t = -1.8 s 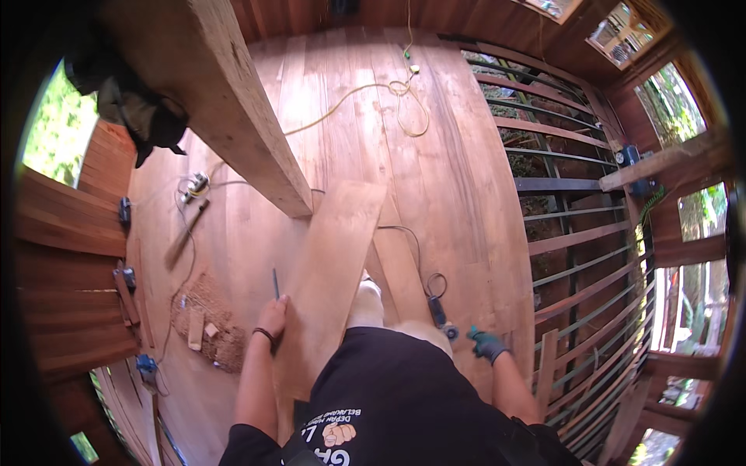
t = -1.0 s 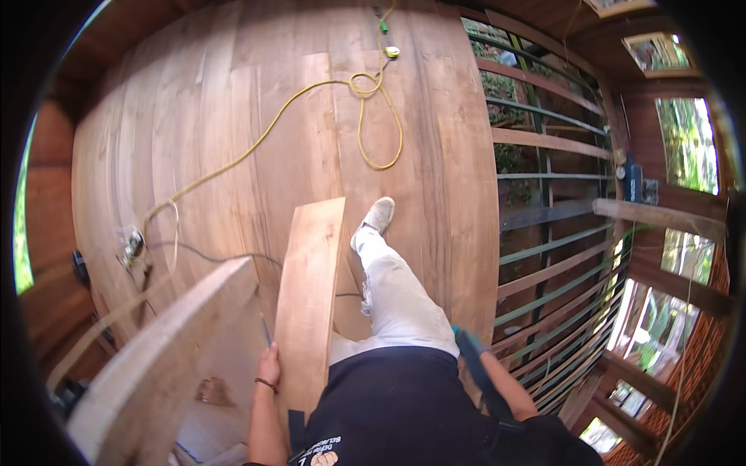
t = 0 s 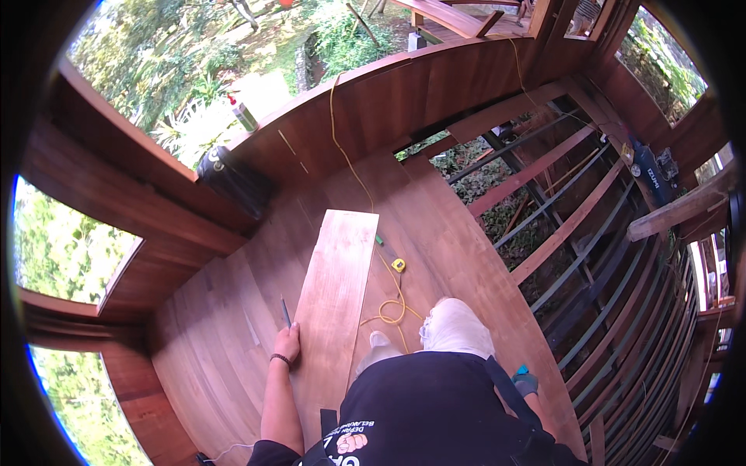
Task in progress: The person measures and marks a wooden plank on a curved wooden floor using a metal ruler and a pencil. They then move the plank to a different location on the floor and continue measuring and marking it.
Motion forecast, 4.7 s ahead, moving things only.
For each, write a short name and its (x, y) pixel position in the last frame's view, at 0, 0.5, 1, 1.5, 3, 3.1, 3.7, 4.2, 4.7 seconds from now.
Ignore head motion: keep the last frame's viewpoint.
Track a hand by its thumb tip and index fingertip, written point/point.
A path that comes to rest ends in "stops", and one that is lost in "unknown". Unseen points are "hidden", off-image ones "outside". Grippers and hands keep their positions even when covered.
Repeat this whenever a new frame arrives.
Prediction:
light wooden plank: (335, 301) (353, 248) (357, 215) (353, 195) (335, 204) (335, 204) (338, 205) (339, 215) (340, 212)
metal square ruler with teal handle: (521, 370) (508, 214) (481, 150) (458, 154) (424, 151) (423, 151) stops
dark pencil: (287, 313) (313, 242) (324, 211) (323, 187) (315, 187) (315, 187) (317, 190) (316, 202) (318, 199)
left hand: (295, 322)/(298, 330) (323, 246)/(316, 263) (333, 212)/(326, 229) (331, 186)/(323, 200) (320, 190)/(312, 194) (320, 189)/(312, 194) (322, 192)/(315, 197) (323, 203)/(315, 211) (325, 200)/(318, 207)
right hand: (517, 369)/(515, 378) (537, 229)/(537, 225) (505, 152)/(504, 150) (482, 145)/(483, 144) (437, 150)/(437, 151) (437, 150)/(437, 151) (429, 150)/(429, 151) (431, 150)/(435, 155) (432, 142)/(433, 142)

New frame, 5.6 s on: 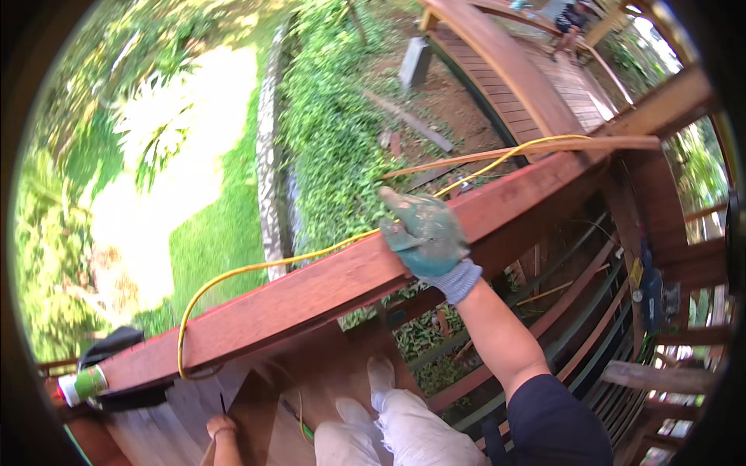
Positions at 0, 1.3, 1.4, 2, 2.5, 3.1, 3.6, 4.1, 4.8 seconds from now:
light wooden plank: (253, 429) (249, 454) (248, 453) (263, 455) (276, 461) (297, 459) (295, 458) (304, 462) outside
metal square ruler with teal handle: hidden (352, 322) (352, 322) (375, 313) (384, 295) (423, 322) (383, 352) (354, 362) hidden
dark pencil: (223, 404) (221, 421) (221, 421) (231, 447) (247, 453) outside outside outside outside
left hand: (228, 417)/(226, 421) (229, 429)/(225, 438) (228, 428)/(224, 438) (240, 453)/(237, 461) (257, 461)/outside outside outside outside outside
right hand: (387, 220)/(386, 194) (394, 230)/(384, 214) (396, 231)/(384, 215) (398, 319)/(389, 306) (393, 305)/(396, 301) (432, 336)/(428, 333) (382, 357)/(376, 354) (377, 363)/(371, 360) (393, 367)/(388, 364)

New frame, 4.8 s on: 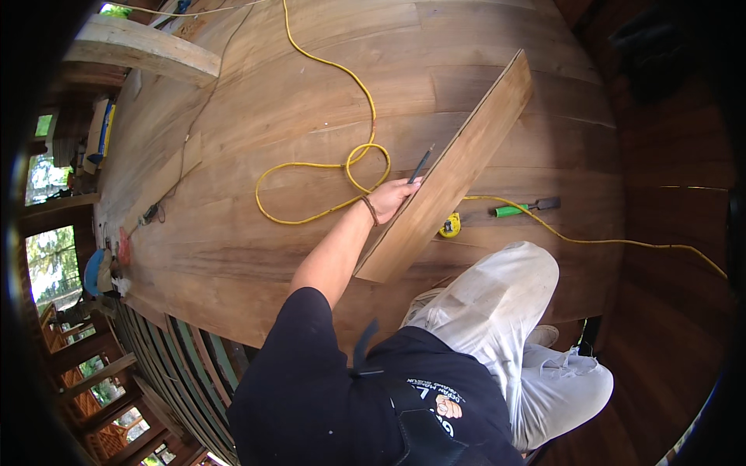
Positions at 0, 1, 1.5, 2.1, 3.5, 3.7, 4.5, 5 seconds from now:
light wooden plank: (446, 181) (475, 176) (454, 181) (580, 178) (601, 267) (601, 260) (546, 160) (564, 208)
metal square ruler with teal handle: hidden hidden (584, 439) (654, 319) (629, 444) (631, 436) (667, 377) (666, 381)
dark pencil: (421, 164) (452, 215) (457, 168) (606, 107) (517, 141) (515, 132) (442, 104) (425, 120)
left hand: (421, 184)/(430, 178) (444, 223)/(437, 213) (444, 186)/(433, 185) (588, 136)/(578, 143) (536, 151)/(547, 157) (533, 146)/(539, 150) (484, 138)/(492, 129) (459, 146)/(466, 140)
right hand: (564, 377)/(570, 373) (549, 398)/(555, 397) (557, 420)/(563, 422) (518, 331)/(551, 325) (588, 427)/(591, 432) (600, 420)/(602, 425) (648, 376)/(648, 373) (651, 382)/(650, 375)

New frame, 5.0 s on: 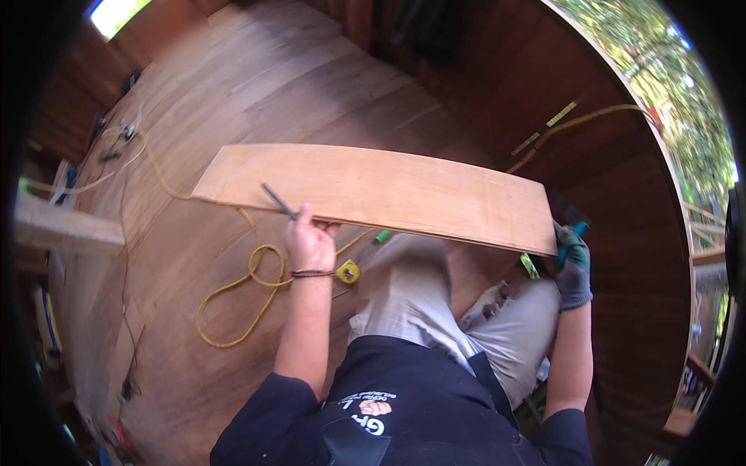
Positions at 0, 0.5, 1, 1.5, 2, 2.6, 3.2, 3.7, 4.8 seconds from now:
light wooden plank: (379, 193) (422, 207) (410, 188) (396, 174) (358, 111) (333, 92) (393, 117) (346, 114) (380, 104)
metal square ruler with teal handle: (571, 216) (575, 220) (598, 199) (611, 143) (587, 51) (642, 63) (354, 21) (322, 18) (382, 14)
dark pencil: (279, 202) (293, 239) (317, 239) (269, 169) (220, 54) (224, 8) (282, 14) (213, 32) (321, 163)
left hand: (304, 204)/(307, 199) (307, 232)/(315, 229) (317, 229)/(324, 225) (291, 169)/(297, 146) (273, 66)/(290, 58) (257, 18)/(277, 44) (318, 37)/(336, 67) (233, 51)/(264, 36) (331, 185)/(343, 165)
right hand: (565, 230)/(560, 228) (552, 243)/(558, 234) (538, 266)/(542, 250) (526, 245)/(538, 232) (618, 180)/(606, 140) unknown

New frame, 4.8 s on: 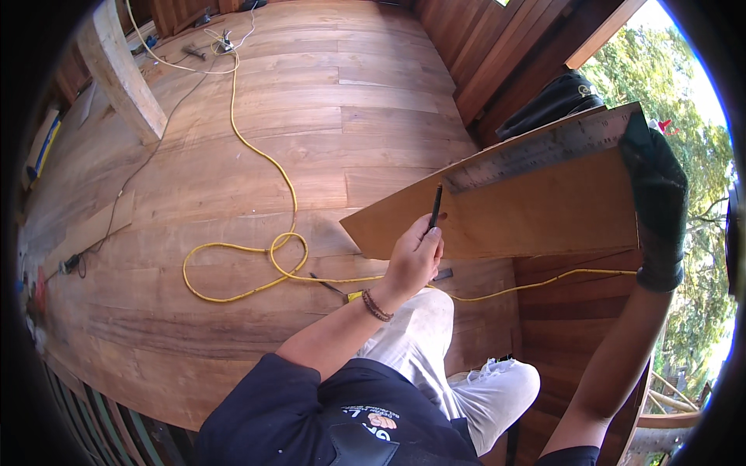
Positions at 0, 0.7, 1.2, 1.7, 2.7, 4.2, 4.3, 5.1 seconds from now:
light wooden plank: (507, 200) (508, 196) (504, 200) (490, 206) (510, 189) (496, 241) stops
metal square ruler with teal handle: (545, 147) (545, 144) (551, 149) (596, 153) (567, 215) (523, 200) (524, 199) (510, 200)
dark pencil: (436, 209) (446, 217) (434, 160) (444, 174) (467, 167) (448, 245) (448, 246) (455, 239)
left hand: (437, 230)/(448, 220) (446, 240)/(454, 234) (440, 183)/(433, 165) (456, 182)/(438, 188) (480, 172)/(466, 187) (461, 246)/(454, 256) (462, 248)/(454, 256) (470, 244)/(455, 255)
right hand: (637, 159)/(633, 128) (629, 145)/(626, 121) (637, 155)/(631, 133) (658, 209)/(657, 188) (567, 274)/(565, 266) (566, 173)/(564, 162) (564, 168)/(562, 157) (546, 163)/(545, 154)

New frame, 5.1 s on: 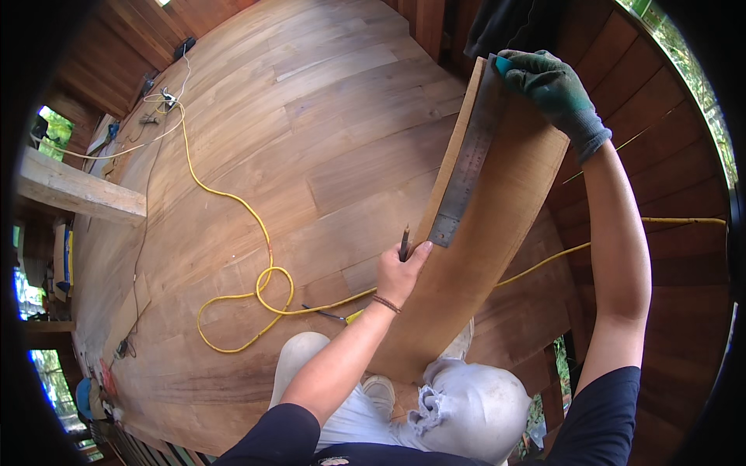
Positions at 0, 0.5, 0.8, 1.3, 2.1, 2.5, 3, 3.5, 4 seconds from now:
light wooden plank: (478, 227) (476, 225) (477, 225) (467, 220) (464, 219) (460, 218) stops
metal square ruler with teal handle: (470, 157) (469, 157) (471, 155) (515, 141) (451, 226) (448, 227) (440, 225) stops
dark pencil: (404, 243) (408, 235) (411, 229) (399, 218) (399, 219) (393, 221) stops
left hand: (429, 244)/(412, 265) (419, 236)/(418, 255) (423, 229)/(417, 251) (408, 221)/(405, 246) (411, 218)/(408, 243) (405, 223)/(414, 232) (410, 221)/(411, 239) (411, 219)/(402, 246) (418, 219)/(404, 247)
right hand: (509, 73)/(504, 58) (513, 74)/(508, 61) (512, 73)/(507, 61) (599, 96)/(586, 82) (516, 268)/(512, 260) (513, 262)/(509, 255) (507, 258)/(504, 251) (497, 257)/(496, 250) (495, 261)/(497, 251)

